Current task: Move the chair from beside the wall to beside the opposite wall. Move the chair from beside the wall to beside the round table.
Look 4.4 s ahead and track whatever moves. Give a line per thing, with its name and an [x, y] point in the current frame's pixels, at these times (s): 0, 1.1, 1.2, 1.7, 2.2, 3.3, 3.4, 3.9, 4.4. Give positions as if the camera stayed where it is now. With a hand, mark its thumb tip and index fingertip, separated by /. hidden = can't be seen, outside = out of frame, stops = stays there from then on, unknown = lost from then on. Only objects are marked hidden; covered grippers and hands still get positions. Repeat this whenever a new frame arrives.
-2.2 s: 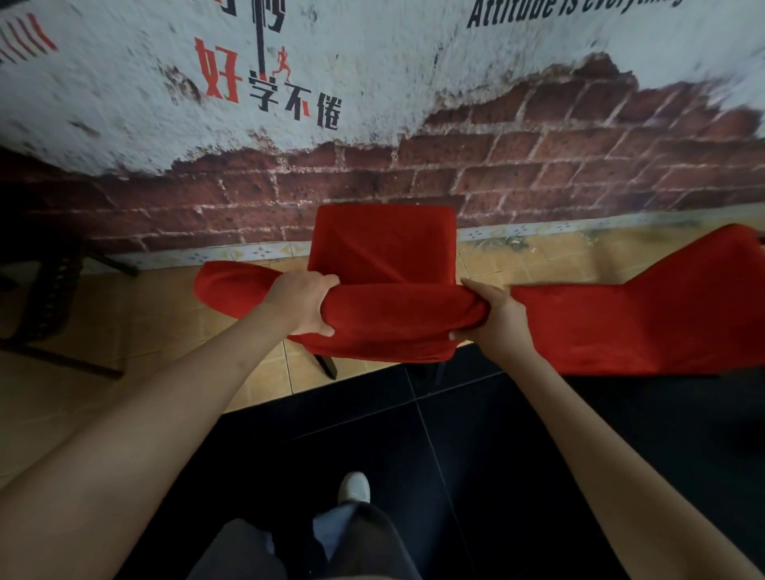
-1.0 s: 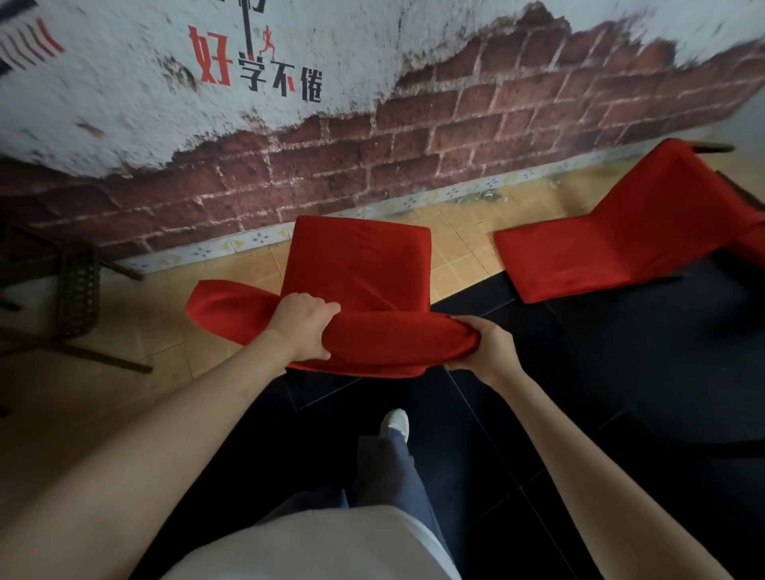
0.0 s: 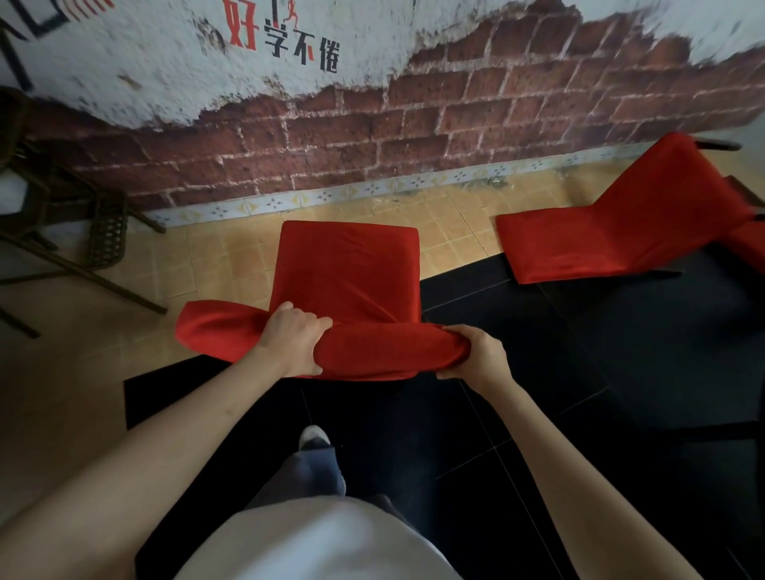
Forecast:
red fabric-covered chair: [341, 318] [305, 321] [305, 321] [305, 321] [305, 321] [305, 321] [305, 321] [305, 321] hidden
left hand: [324, 368]/[322, 328] [413, 360]/[416, 300] [442, 354]/[444, 299] [588, 333]/[582, 294] [614, 266]/[601, 238] [676, 186]/[658, 172] [677, 187]/[658, 173] [661, 175]/[636, 166] [622, 206]/[602, 198]
right hand: [436, 382]/[443, 329] [479, 412]/[519, 349] [495, 411]/[537, 352] [629, 385]/[667, 338] [660, 306]/[680, 270] [728, 217]/[741, 201] [729, 213]/[739, 198] [705, 198]/[710, 186] [642, 218]/[644, 208]

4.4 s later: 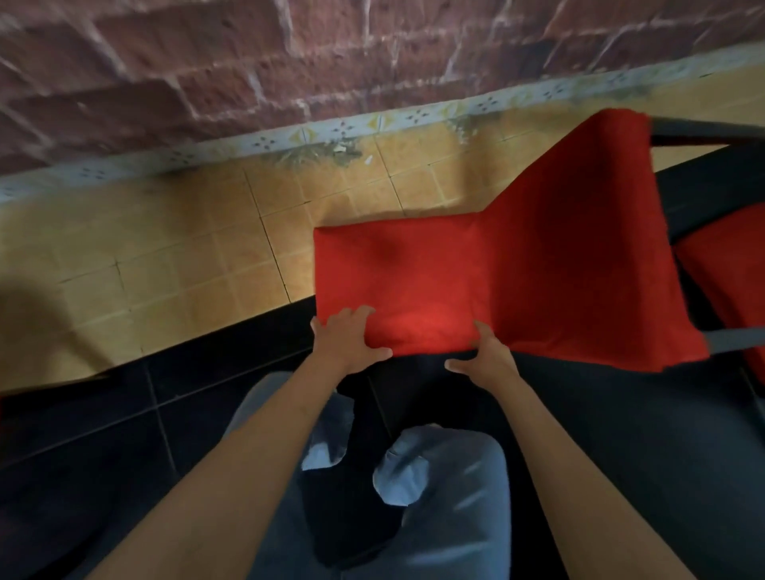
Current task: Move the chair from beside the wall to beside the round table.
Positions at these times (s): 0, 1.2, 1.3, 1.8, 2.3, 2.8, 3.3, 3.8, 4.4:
red fabric-covered chair: [496, 275] [496, 275] [496, 275] [496, 275] [496, 275] [483, 279] [483, 281] [480, 280] [469, 277]
left hand: [391, 348]/[373, 306] [402, 362]/[375, 347] [401, 359]/[371, 348] [399, 338]/[367, 338] [400, 336]/[359, 351] [399, 333]/[356, 349] [399, 333]/[356, 347] [393, 327]/[348, 340] [369, 313]/[315, 326]
right hand: [444, 364]/[475, 319] [439, 342]/[468, 328] [440, 339]/[470, 330] [439, 329]/[477, 333] [438, 329]/[482, 340] [435, 329]/[482, 337] [437, 329]/[480, 336] [434, 323]/[478, 332] [417, 313]/[468, 327]

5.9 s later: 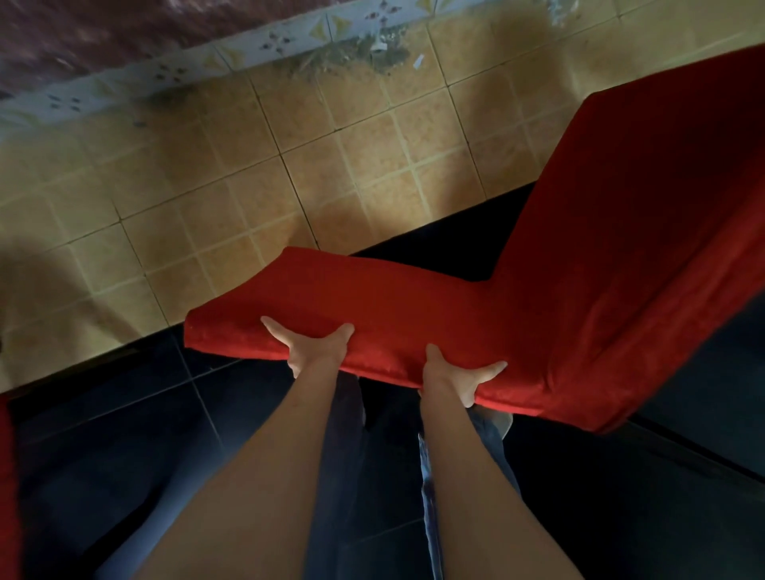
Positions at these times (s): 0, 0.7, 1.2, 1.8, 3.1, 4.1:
red fabric-covered chair: [520, 323] [527, 288] [541, 271] [528, 275] [442, 259] [452, 266]
left hand: [352, 325]/[262, 321] [363, 276]/[273, 269] [361, 258]/[274, 253] [354, 251]/[276, 250] [262, 305]/[245, 237] [262, 300]/[238, 252]
right hand: [429, 344]/[504, 364] [440, 296]/[516, 314] [446, 282]/[517, 300] [442, 282]/[510, 292] [308, 312]/[336, 250] [314, 309]/[352, 267]

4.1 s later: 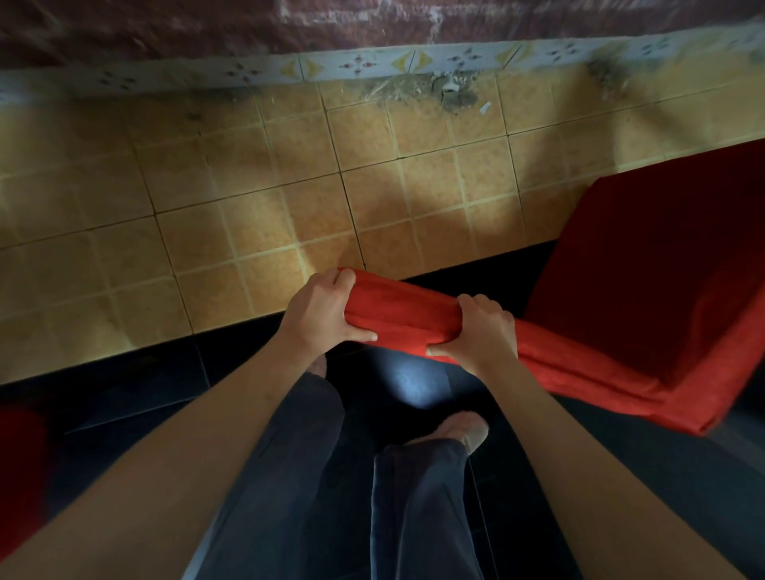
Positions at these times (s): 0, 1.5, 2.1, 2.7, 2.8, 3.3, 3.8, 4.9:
red fabric-covered chair: [586, 335] outside outside outside hidden outside hidden hidden
left hand: [376, 340]/[348, 286] [525, 380]/[509, 336] outside unknown
right hand: [422, 352]/[458, 313] [613, 412]/[670, 373] outside outside outside outside unknown

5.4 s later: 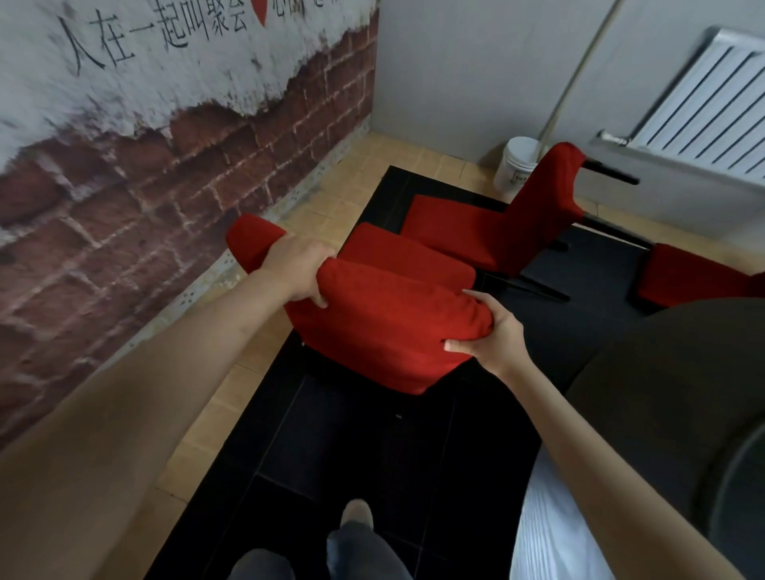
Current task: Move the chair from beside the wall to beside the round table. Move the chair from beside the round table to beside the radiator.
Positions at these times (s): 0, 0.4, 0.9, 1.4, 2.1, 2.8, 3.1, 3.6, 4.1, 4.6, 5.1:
red fabric-covered chair: [382, 309] [370, 330] [312, 370] [183, 439] [101, 459] [74, 430] [69, 436] [246, 374] stops
left hand: [330, 309]/[331, 271] [317, 338]/[312, 302] [256, 391]/[250, 350] [110, 475]/[88, 433] [18, 492]/[16, 438] outside outside [169, 346]/[152, 282] [353, 269]/[341, 229] [389, 175]/[381, 140] [452, 145]/[448, 120]
right hand: [440, 348]/[457, 293] [431, 378]/[447, 327] [387, 421]/[401, 365] [270, 472]/[284, 404] [192, 484]/[210, 413] [127, 458]/[156, 388] [143, 476]/[177, 363] [299, 408]/[300, 314] [420, 303]/[444, 256] [442, 214]/[465, 190] [490, 172]/[509, 165]

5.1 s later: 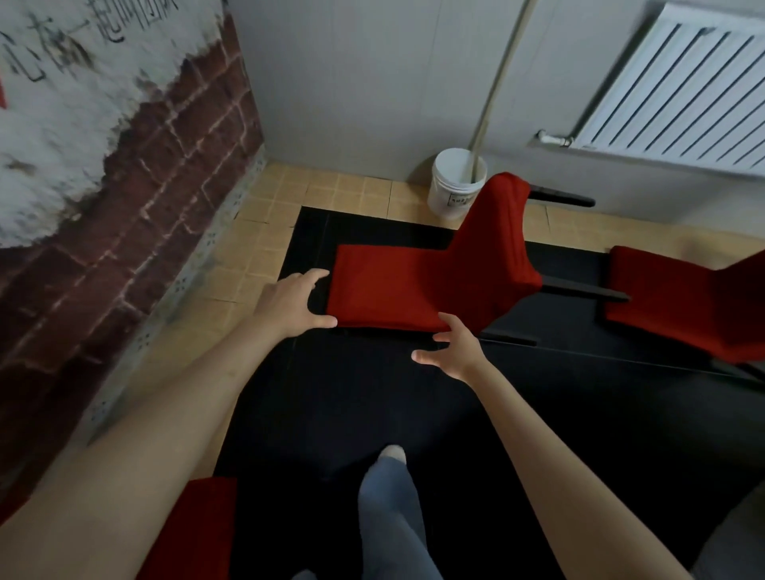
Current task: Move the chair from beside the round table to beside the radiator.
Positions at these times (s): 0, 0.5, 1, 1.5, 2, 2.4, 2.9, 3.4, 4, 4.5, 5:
red fabric-covered chair: [448, 281] [448, 281] [448, 281] [448, 281] [448, 281] [448, 281] [443, 289] [443, 290] [442, 294] [438, 299] [426, 312]
left hand: [339, 321]/[326, 268] [371, 257]/[358, 227] [366, 281]/[356, 265] [372, 317]/[361, 303] [377, 316]/[351, 308] [381, 311]/[353, 311] [380, 309]/[349, 317] [380, 311]/[350, 316] [378, 318]/[347, 322] [370, 323]/[338, 328] [352, 335]/[316, 338]
right hand: [409, 355]/[438, 314] [420, 276]/[442, 260] [401, 292]/[420, 286] [400, 324]/[416, 316] [408, 316]/[430, 316] [413, 312]/[434, 314] [411, 313]/[441, 322] [412, 316]/[440, 321] [412, 321]/[440, 325] [408, 325]/[438, 329] [393, 336]/[424, 343]

